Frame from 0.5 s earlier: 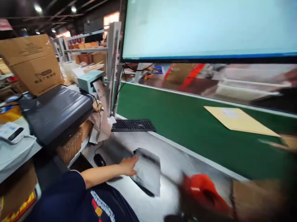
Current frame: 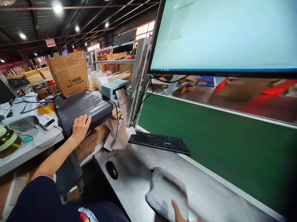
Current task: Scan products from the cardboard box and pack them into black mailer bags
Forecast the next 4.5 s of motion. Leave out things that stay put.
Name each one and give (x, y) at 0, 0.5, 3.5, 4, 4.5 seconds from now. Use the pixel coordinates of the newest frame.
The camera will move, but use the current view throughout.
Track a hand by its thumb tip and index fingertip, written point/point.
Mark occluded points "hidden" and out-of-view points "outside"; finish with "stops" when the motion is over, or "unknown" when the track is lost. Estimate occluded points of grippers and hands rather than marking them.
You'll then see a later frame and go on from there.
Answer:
black mailer bag: (84, 110) (84, 112) (158, 207) (177, 183) (168, 195)
left hand: (87, 124)/(90, 117) (105, 129)/(106, 125) (127, 186)/(134, 178) (157, 145)/(160, 150) (129, 189)/(134, 178)

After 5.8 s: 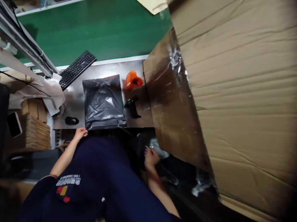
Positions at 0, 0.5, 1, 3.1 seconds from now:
left hand: (89, 131)/(87, 131) (81, 127)/(83, 120) (85, 123)/(91, 117) (83, 102)/(84, 104)

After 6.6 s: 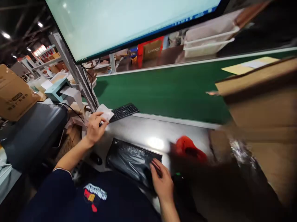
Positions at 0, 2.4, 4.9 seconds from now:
left hand: (105, 120)/(104, 121) outside unknown

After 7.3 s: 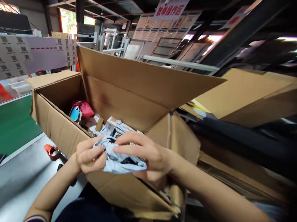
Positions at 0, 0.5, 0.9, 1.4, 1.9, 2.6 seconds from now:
crumpled pale blue-white pouch: (120, 157) (114, 152) (123, 154) (125, 161) (122, 165) (119, 160)
left hand: (104, 151)/(106, 156) (104, 158)/(107, 158) (108, 156)/(112, 160) (109, 164)/(114, 167) (107, 172)/(117, 169) (119, 165)/(121, 161)
right hand: (129, 166)/(116, 153) (129, 150)/(135, 161) (127, 161)/(125, 152) (119, 135)/(124, 143) (118, 146)/(120, 149) (130, 144)/(130, 140)

